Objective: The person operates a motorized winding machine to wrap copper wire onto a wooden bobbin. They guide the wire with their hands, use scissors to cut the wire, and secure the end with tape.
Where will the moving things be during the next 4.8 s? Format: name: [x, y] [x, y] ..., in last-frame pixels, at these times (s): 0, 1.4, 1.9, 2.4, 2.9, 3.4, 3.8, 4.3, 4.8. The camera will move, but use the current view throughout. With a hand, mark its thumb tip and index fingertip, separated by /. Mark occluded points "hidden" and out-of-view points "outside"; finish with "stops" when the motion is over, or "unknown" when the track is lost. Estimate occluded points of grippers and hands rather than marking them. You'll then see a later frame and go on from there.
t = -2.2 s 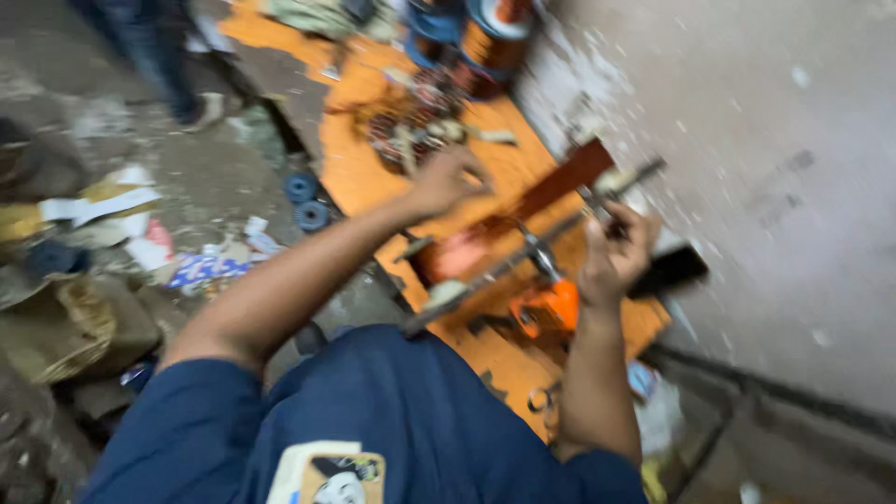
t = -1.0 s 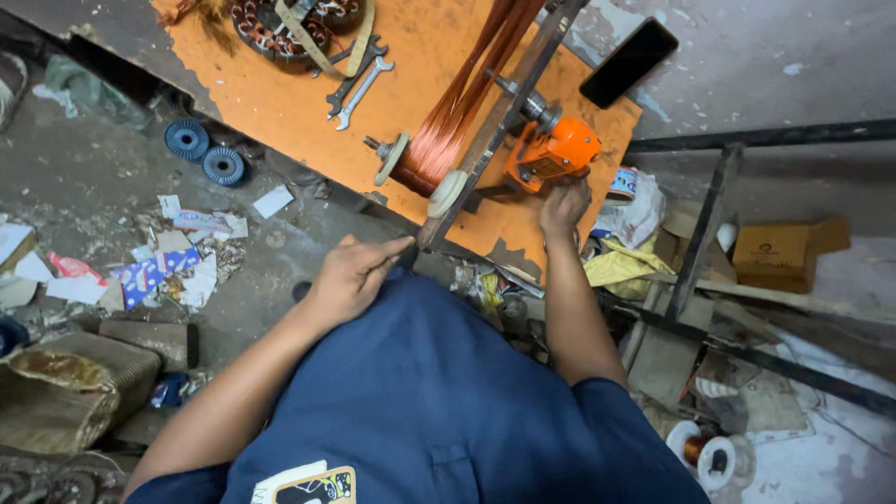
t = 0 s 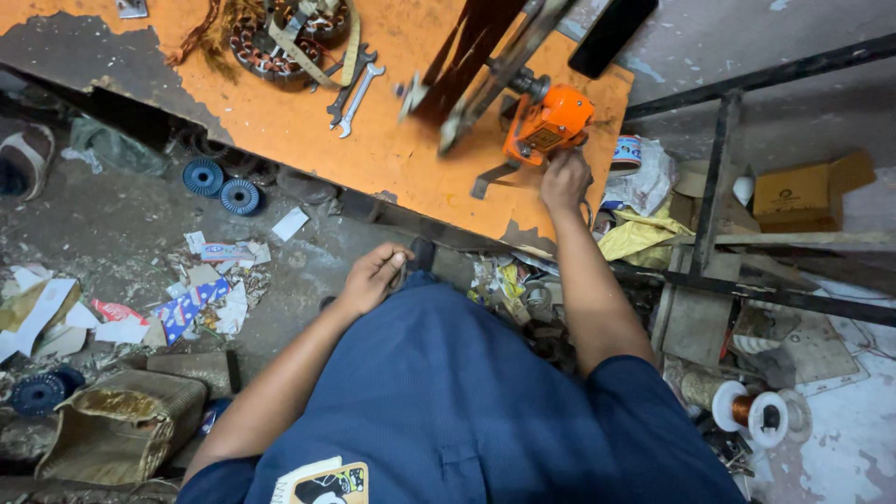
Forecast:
winding frame with copper coil: [483, 49] [481, 51] [471, 74] [467, 78] [488, 46] [479, 61] [475, 70] [485, 49] [490, 62]
orange winder crank handle: [571, 144] [614, 159] [621, 102] [591, 108] [568, 163] [614, 140] [606, 99] [561, 159] [610, 163]
right hand: [562, 132]/[551, 139] [640, 137]/[678, 124] [642, 55]/[666, 43] [582, 82]/[595, 75] [565, 165]/[563, 170] [654, 109]/[653, 104] [633, 44]/[635, 44] [562, 139]/[558, 134] [619, 161]/[638, 121]

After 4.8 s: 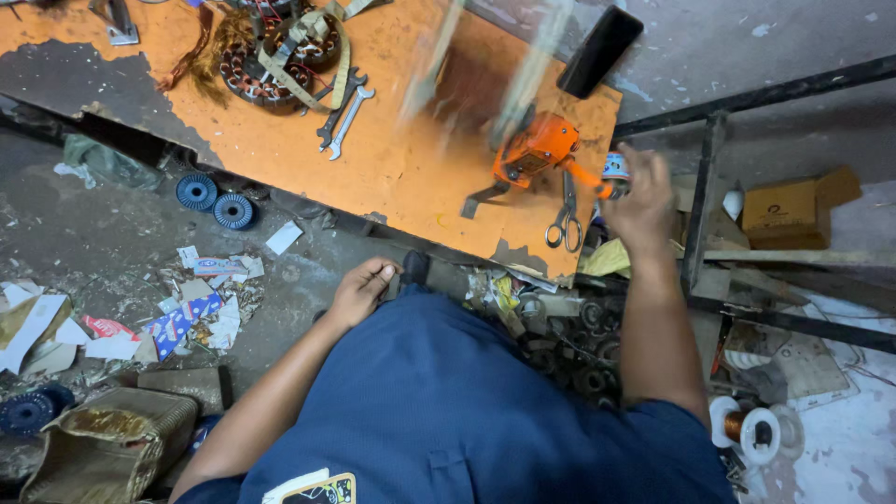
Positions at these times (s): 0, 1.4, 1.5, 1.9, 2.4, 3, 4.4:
winding frame with copper coil: [479, 87] [465, 96] [464, 88] [464, 92] [472, 83] [463, 91] [459, 100]
orange winder crank handle: [598, 186] [595, 188] [609, 164] [589, 127] [551, 204] [610, 125] [586, 127]
right hand: [607, 184]/[624, 146] [609, 193]/[618, 188] [636, 143]/[645, 173] [587, 102]/[604, 114] [538, 220]/[554, 215] [615, 126]/[632, 115] [583, 116]/[592, 118]

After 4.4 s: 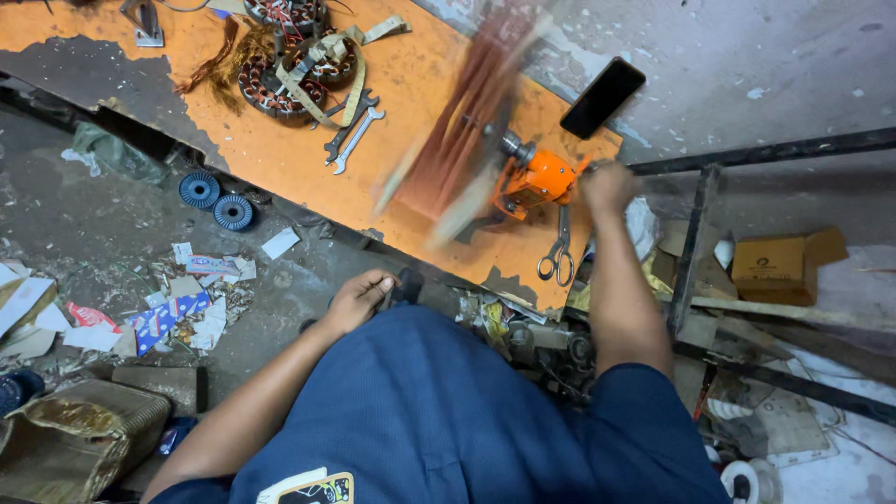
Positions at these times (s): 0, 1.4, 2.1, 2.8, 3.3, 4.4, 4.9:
winding frame with copper coil: [465, 129] [473, 122] [473, 111] [478, 104] [476, 103] [468, 123] [476, 101]
orange winder crank handle: [584, 167] [552, 210] [610, 166] [556, 238] [593, 159] [589, 161] [553, 239]
right hand: [582, 155]/[591, 158] [527, 205]/[554, 209] [617, 159]/[631, 152] [552, 260]/[573, 257] [593, 158]/[609, 154] [587, 158]/[600, 155] [544, 262]/[560, 258]

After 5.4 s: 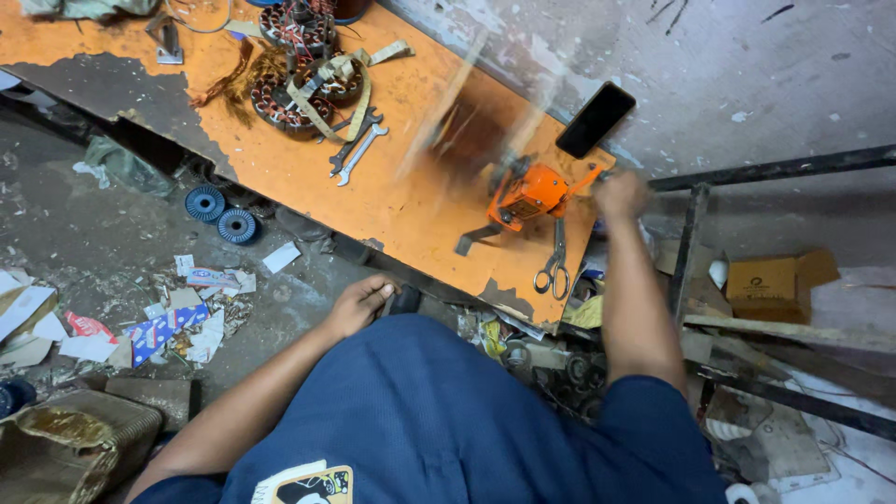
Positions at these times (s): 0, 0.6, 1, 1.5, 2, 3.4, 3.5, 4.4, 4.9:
winding frame with copper coil: [472, 133] [479, 115] [471, 122] [476, 124] [464, 145] [500, 97] [503, 101] [497, 104] [491, 111]
orange winder crank handle: [591, 176] [563, 250] [593, 177] [538, 248] [601, 179] [554, 216] [546, 229] [554, 212] [596, 216]
right hand: [594, 175]/[608, 174] [564, 266]/[580, 265] [596, 170]/[613, 171] [523, 268]/[546, 260] [606, 174]/[619, 173] [532, 229]/[556, 224] [532, 247]/[555, 243] [538, 214]/[550, 212] [613, 220]/[624, 227]

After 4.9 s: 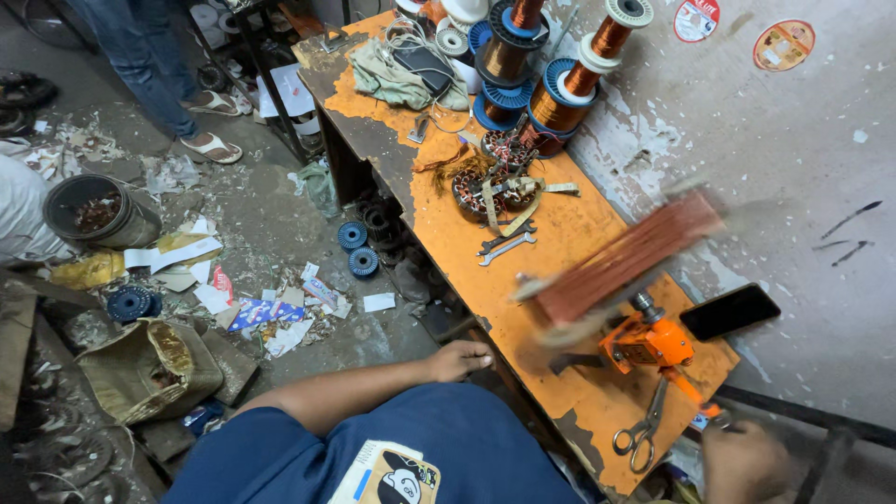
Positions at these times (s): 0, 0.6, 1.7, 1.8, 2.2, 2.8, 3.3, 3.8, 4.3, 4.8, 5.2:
winding frame with copper coil: [627, 263] [633, 257] [613, 263] [614, 269] [602, 278] [615, 276] [615, 263] [607, 279] [618, 265] [604, 291] [626, 264]
orange winder crank handle: [703, 403] [657, 376] [664, 376] [647, 387] [669, 417] [677, 371] [651, 419] [712, 360] [635, 399] [729, 385] [674, 373]
right hand: [722, 416]/[732, 430] [633, 371]/[652, 384] [650, 364]/[657, 361] [624, 377]/[643, 384] [681, 436]/[698, 442] [676, 356]/[682, 361] [648, 431]/[664, 447] [718, 357]/[735, 370] [614, 403]/[633, 414] [744, 385]/[758, 400] [666, 360]/[675, 369]

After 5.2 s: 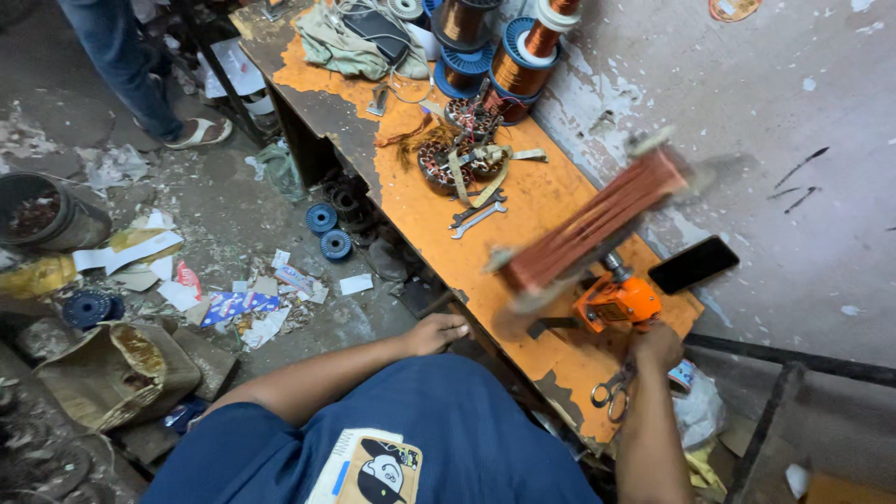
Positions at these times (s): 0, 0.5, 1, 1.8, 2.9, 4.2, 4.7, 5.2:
winding frame with copper coil: [595, 227] [582, 247] [576, 250] [605, 223] [575, 252] [607, 233] [584, 244] [608, 218]
orange winder crank handle: [644, 328] [636, 372] [687, 312] [641, 369] [610, 356] [614, 340] [665, 359] [681, 311]
right hand: [636, 316]/[645, 323] [636, 381]/[649, 392] [695, 311]/[705, 318] [648, 379]/[661, 400] [600, 365]/[615, 372] [603, 341]/[616, 356] [674, 368]/[683, 385] [687, 306]/[704, 318]

